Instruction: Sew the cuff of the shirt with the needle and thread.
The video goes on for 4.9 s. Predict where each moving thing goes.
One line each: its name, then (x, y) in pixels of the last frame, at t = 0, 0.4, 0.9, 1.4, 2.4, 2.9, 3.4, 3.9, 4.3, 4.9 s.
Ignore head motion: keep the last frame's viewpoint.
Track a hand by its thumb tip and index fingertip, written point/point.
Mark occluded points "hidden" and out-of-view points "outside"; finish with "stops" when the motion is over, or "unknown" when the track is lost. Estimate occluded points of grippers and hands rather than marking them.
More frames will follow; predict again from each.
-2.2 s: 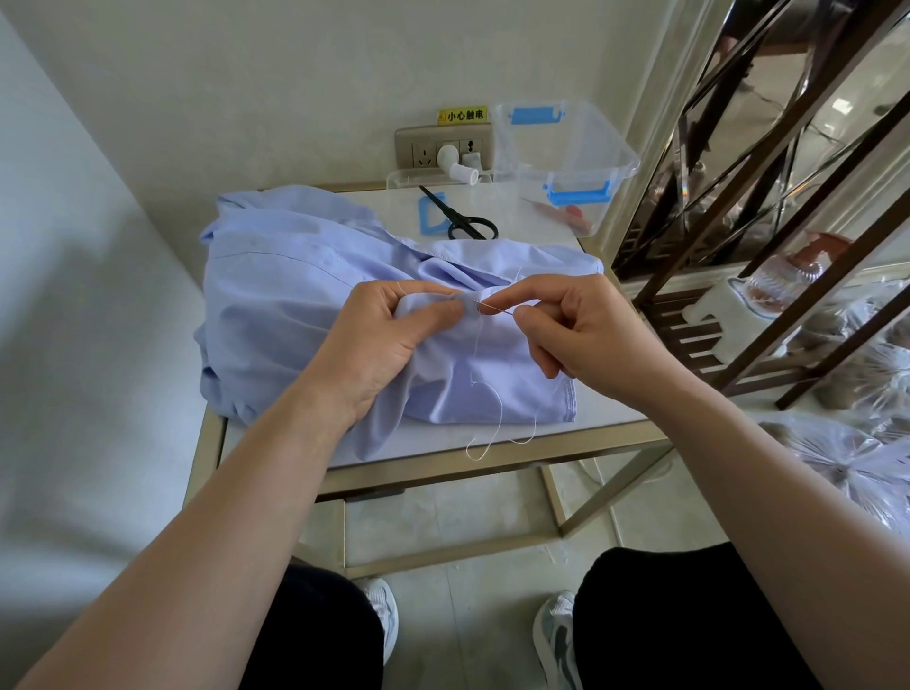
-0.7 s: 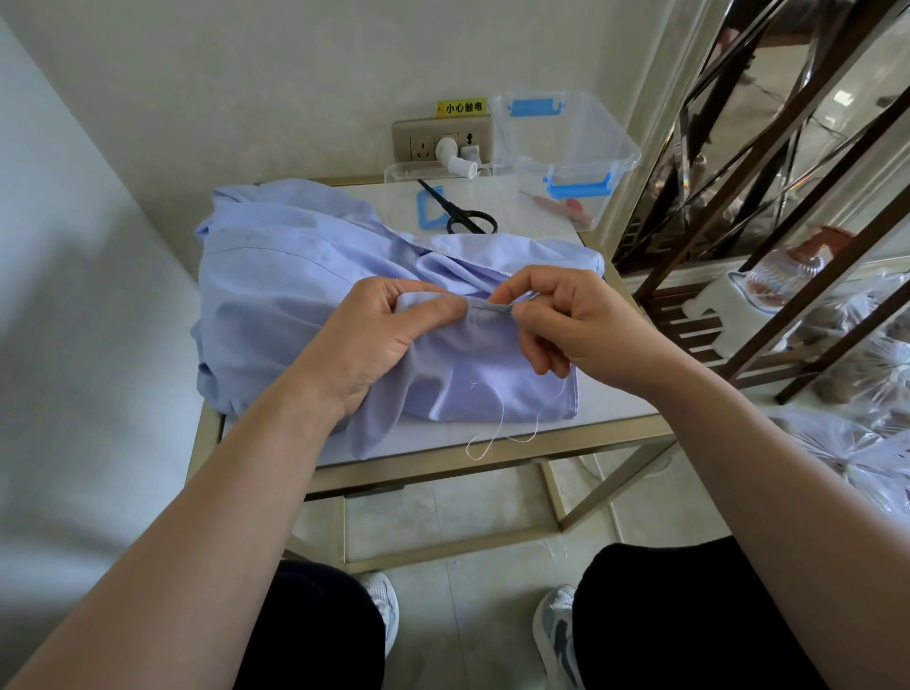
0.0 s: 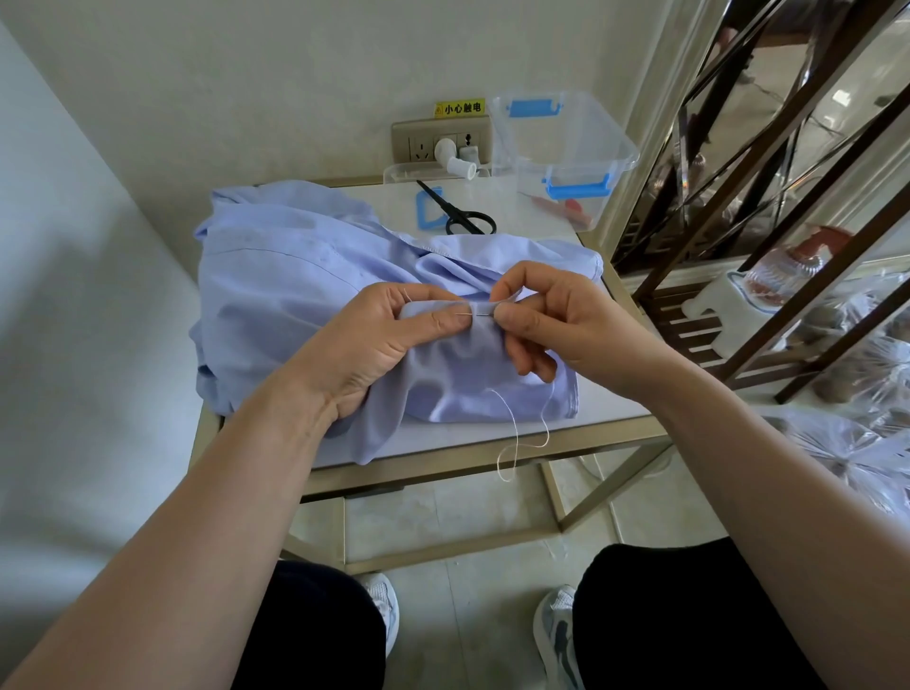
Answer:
sewing needle with white thread: (478, 314) (464, 308) (470, 301) (462, 304) (492, 285) (478, 343) (506, 296) (527, 267) (555, 264) (568, 237)
left hand: (471, 318)/(477, 322) (477, 311)/(481, 322) (479, 303)/(483, 317) (444, 298)/(434, 331) (468, 289)/(475, 298) (457, 281)/(456, 300) (465, 283)/(468, 297) (453, 297)/(452, 310) (460, 297)/(470, 297) (456, 288)/(462, 296)
right hand: (498, 311)/(495, 315) (495, 303)/(488, 299) (478, 306)/(478, 302) (462, 329)/(468, 328) (471, 300)/(485, 308) (475, 381)/(483, 380) (486, 312)/(495, 320) (510, 302)/(546, 289) (525, 271)/(570, 296) (540, 260)/(551, 236)

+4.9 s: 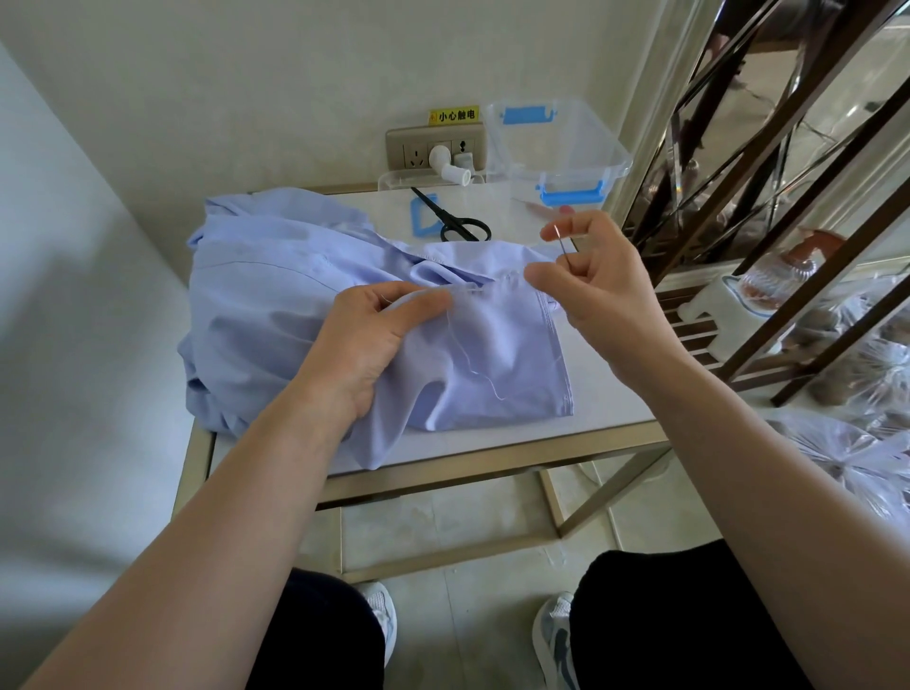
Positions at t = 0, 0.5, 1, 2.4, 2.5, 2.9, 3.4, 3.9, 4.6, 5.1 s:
sewing needle with white thread: (562, 245) (524, 266) (489, 285) (526, 267) (532, 279) (542, 275) (574, 243) (502, 302) (486, 307) (478, 313)
left hand: (449, 296)/(456, 305) (444, 282)/(447, 309) (462, 296)/(464, 316) (445, 291)/(445, 314) (440, 293)/(442, 317) (427, 292)/(426, 311) (430, 282)/(438, 290) (452, 308)/(459, 319) (448, 311)/(451, 313) (452, 306)/(457, 310)
right hand: (533, 268)/(544, 244) (479, 290)/(501, 308) (464, 308)/(475, 322) (522, 294)/(498, 274) (523, 289)/(503, 270) (519, 273)/(522, 305) (542, 255)/(538, 278) (475, 312)/(468, 309) (493, 306)/(483, 309) (498, 312)/(468, 315)

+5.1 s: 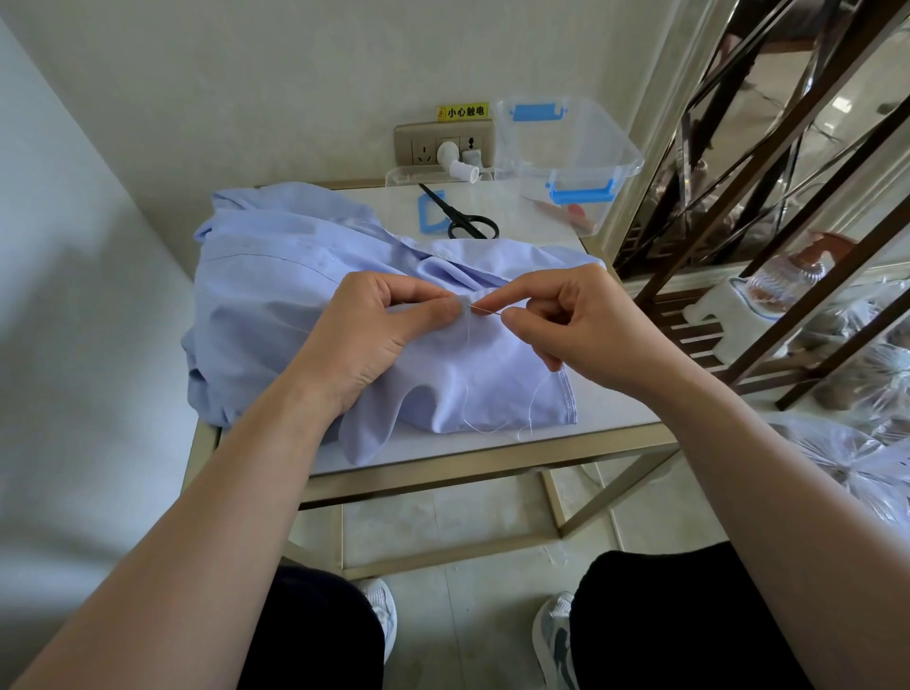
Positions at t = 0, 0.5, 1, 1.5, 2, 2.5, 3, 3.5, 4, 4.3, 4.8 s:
sewing needle with white thread: (488, 310) (488, 314) (489, 333) (484, 321) (487, 320) (484, 319) (481, 299) (483, 302) (436, 268) (432, 271) (433, 286)
left hand: (462, 303)/(467, 307) (463, 306)/(468, 310) (473, 325)/(472, 333) (461, 316)/(459, 318) (463, 316)/(470, 322) (473, 321)/(484, 326) (466, 308)/(471, 312) (478, 307)/(488, 316) (423, 262)/(426, 279) (413, 265)/(419, 278) (412, 278)/(416, 292)
right hand: (508, 310)/(478, 313) (509, 312)/(479, 316) (516, 342)/(491, 338) (508, 324)/(495, 324) (508, 317)/(499, 326) (502, 317)/(498, 329) (515, 301)/(501, 296) (494, 308)/(498, 301) (526, 328)/(525, 303) (557, 384)/(549, 383) (562, 381)/(576, 394)

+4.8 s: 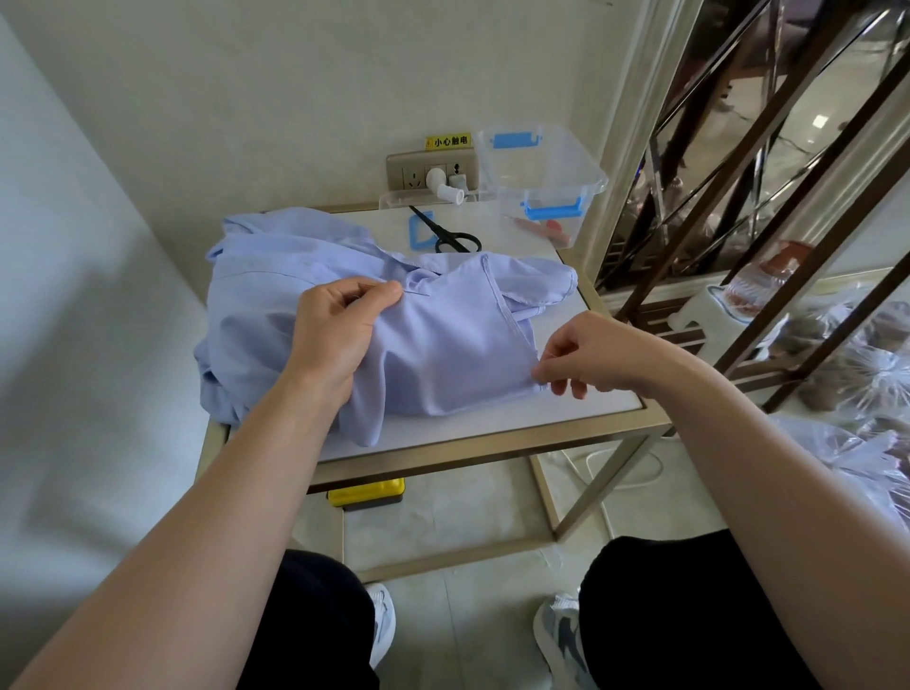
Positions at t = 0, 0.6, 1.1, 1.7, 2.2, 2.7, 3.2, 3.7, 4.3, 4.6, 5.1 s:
sewing needle with white thread: (417, 292) (430, 297) (441, 305) (438, 296) (434, 317) (463, 309) (454, 392) (437, 332) (448, 318) (463, 330) (483, 291)
left hand: (398, 285)/(402, 296) (415, 291)/(413, 310) (433, 317)/(442, 313) (438, 303)/(439, 317) (418, 300)/(422, 310) (430, 301)/(437, 309) (428, 298)/(432, 309) (428, 298)/(432, 309) (430, 298)/(436, 313) (433, 298)/(439, 312) (436, 322)/(432, 321)
right hand: (535, 374)/(548, 386) (516, 292)/(521, 261) (464, 308)/(461, 311) (452, 298)/(446, 283) (434, 332)/(439, 335) (434, 330)/(456, 330) (454, 425)/(463, 418) (428, 363)/(445, 365) (437, 347)/(449, 352) (448, 349)/(458, 347) (467, 307)/(483, 319)

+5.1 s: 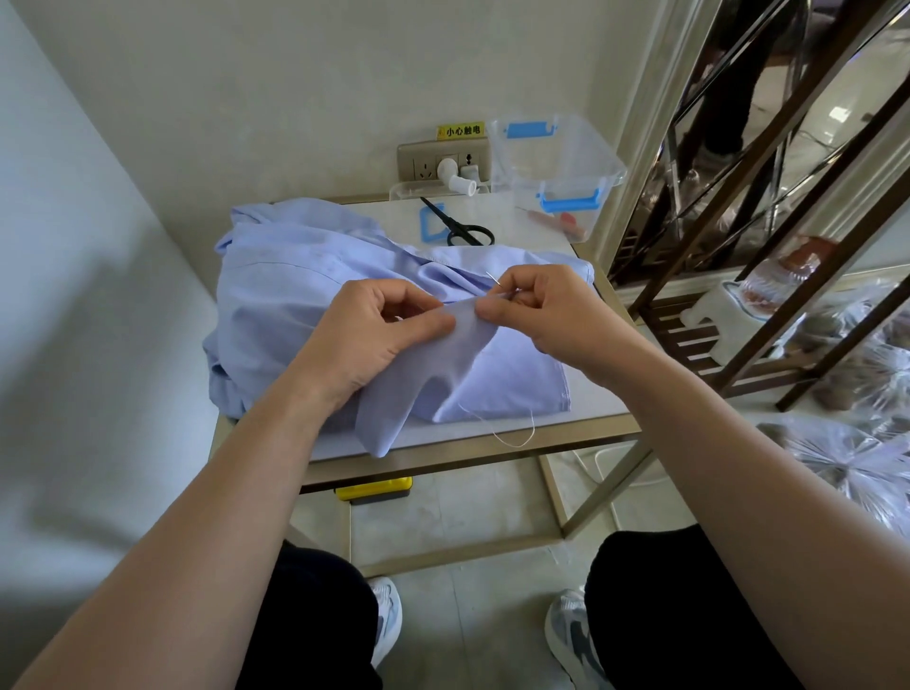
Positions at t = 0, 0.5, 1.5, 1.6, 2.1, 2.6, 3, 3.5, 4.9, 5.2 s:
sewing needle with white thread: (499, 286) (504, 291) (493, 300) (483, 310) (482, 313) (482, 326) (480, 334) (477, 324) (474, 316) (463, 316)
left hand: (451, 318)/(447, 317) (435, 308)/(424, 325) (449, 305)/(459, 307) (450, 306)/(462, 309) (455, 305)/(466, 307) (457, 314)/(472, 320) (466, 320)/(461, 327) (456, 319)/(454, 326) (469, 319)/(477, 325) (471, 317)/(477, 326)
right hand: (482, 303)/(499, 316) (485, 310)/(495, 324) (498, 304)/(490, 308) (496, 312)/(478, 313) (502, 313)/(475, 314) (508, 326)/(470, 288) (507, 340)/(493, 343) (496, 326)/(484, 328) (492, 317)/(491, 321) (492, 309)/(470, 305)

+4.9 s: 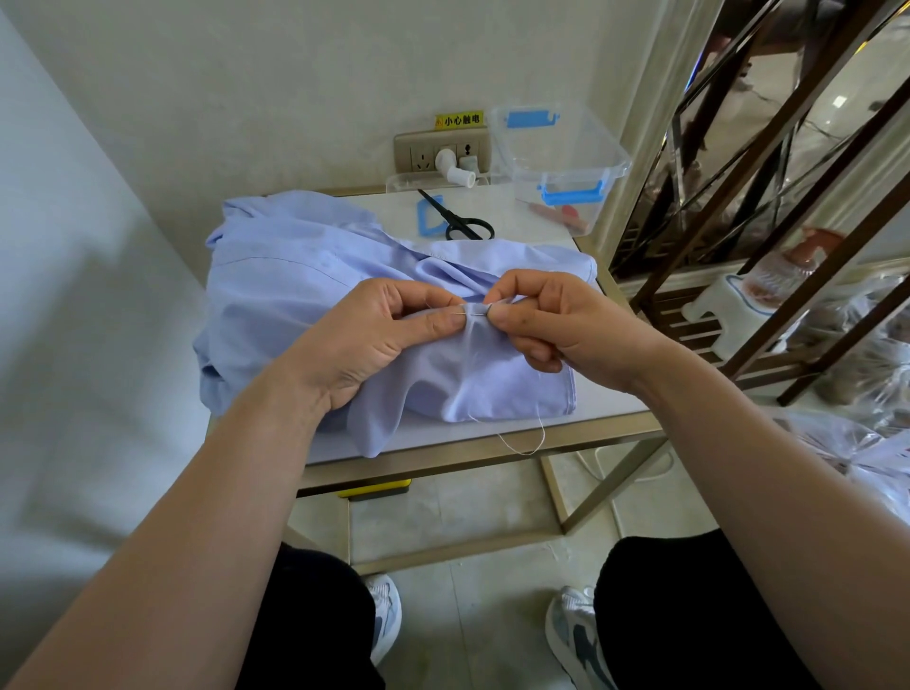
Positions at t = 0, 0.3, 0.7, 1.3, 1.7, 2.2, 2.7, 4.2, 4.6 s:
sewing needle with white thread: (473, 314) (462, 314) (467, 304) (455, 313) (486, 386) (490, 292) (487, 293) (510, 288) (511, 285)
left hand: (469, 318)/(477, 324) (470, 315)/(477, 324) (465, 305)/(471, 317) (468, 306)/(474, 320) (439, 296)/(448, 308) (443, 291)/(451, 302) (452, 296)/(457, 307) (453, 296)/(458, 306) (455, 309)/(454, 321)
right hand: (492, 315)/(491, 319) (492, 307)/(470, 303) (493, 292)/(489, 260) (464, 307)/(464, 307) (490, 406)/(487, 408) (470, 314)/(482, 318) (469, 307)/(483, 316) (497, 310)/(482, 292) (485, 299)/(492, 321)

